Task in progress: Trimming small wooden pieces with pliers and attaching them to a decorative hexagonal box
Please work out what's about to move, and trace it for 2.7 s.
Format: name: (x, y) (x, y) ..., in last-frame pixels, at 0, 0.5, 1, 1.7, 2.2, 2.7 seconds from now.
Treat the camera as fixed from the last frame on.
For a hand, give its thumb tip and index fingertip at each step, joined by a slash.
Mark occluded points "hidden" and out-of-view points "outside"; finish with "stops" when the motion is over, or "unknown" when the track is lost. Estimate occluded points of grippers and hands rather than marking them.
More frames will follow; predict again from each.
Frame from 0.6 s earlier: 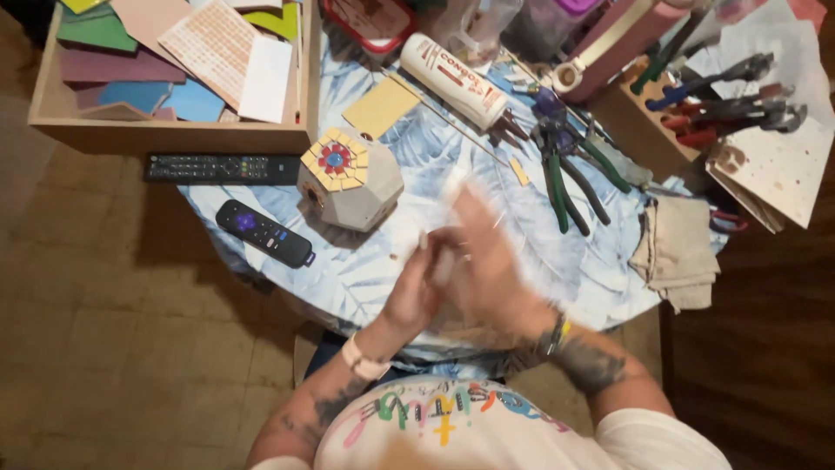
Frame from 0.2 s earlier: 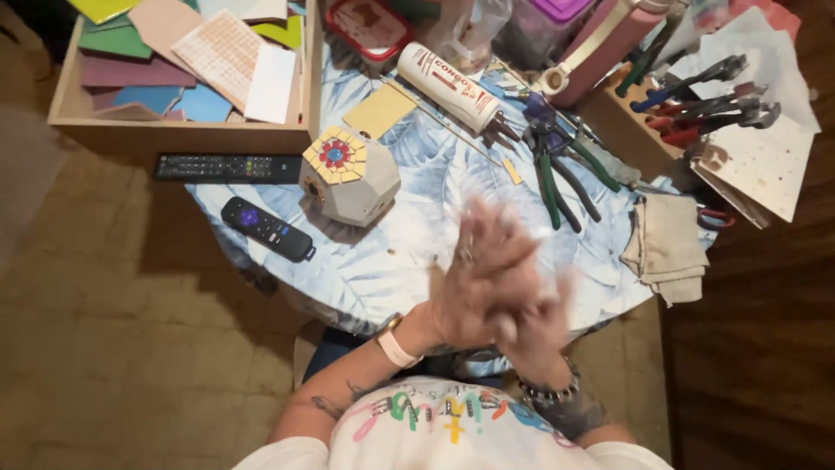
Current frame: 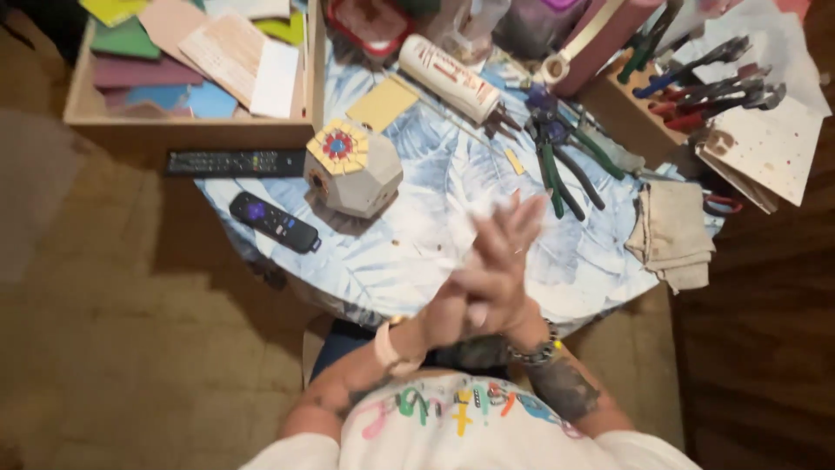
left hand: (485, 312)/(525, 205) (446, 335)/(466, 296) (415, 466)/(447, 413) (352, 409)/(421, 365) (331, 250)/(322, 223) (325, 225)/(321, 200)
right hand: (471, 309)/(471, 242) (677, 373)/(597, 266) (490, 435)/(473, 346) (415, 350)/(410, 303) (406, 172)/(413, 134) (365, 191)/(350, 154)

